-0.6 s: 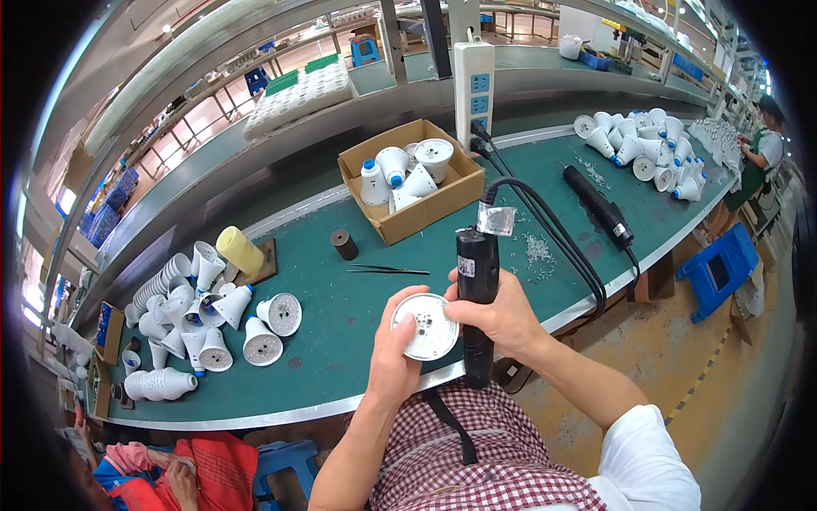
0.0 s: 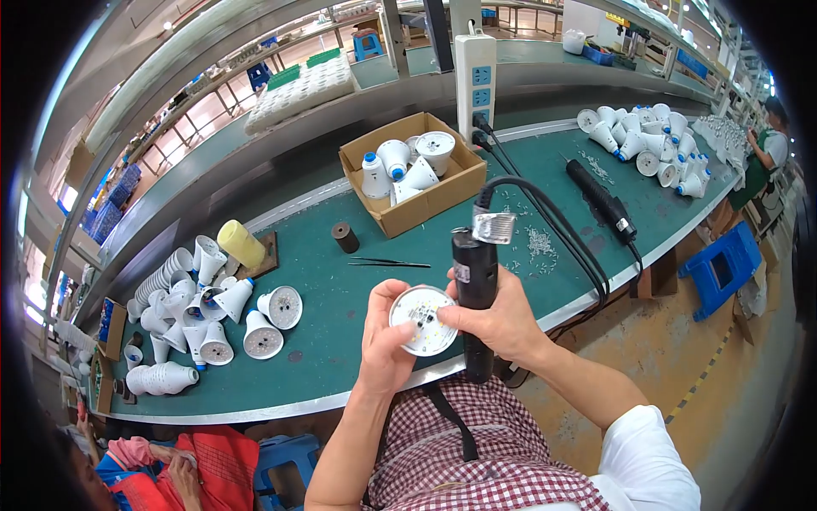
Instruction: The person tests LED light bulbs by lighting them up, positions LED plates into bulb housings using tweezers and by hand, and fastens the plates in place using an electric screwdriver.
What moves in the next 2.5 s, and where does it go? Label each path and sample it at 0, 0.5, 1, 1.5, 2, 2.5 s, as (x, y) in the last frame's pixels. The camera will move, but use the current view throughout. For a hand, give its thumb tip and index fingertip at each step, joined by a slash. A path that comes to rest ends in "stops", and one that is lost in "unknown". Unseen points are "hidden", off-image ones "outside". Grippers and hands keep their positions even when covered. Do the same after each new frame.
white LED bulb housing with plate: (424, 321) (417, 307) (440, 307) (414, 287) (350, 305) (328, 309)
black electric screwdriver: (476, 301) (468, 305) (481, 311) (492, 293) stops
left hand: (409, 320)/(409, 285) (389, 300)/(408, 269) (422, 300)/(429, 274) (428, 323)/(406, 270) (336, 317)/(357, 285) (338, 325)/(336, 293)
right hand: (440, 314)/(451, 275) (431, 310)/(443, 281) (465, 316)/(461, 278) (475, 269)/(465, 258) (492, 311)/(473, 294) (498, 312)/(473, 296)

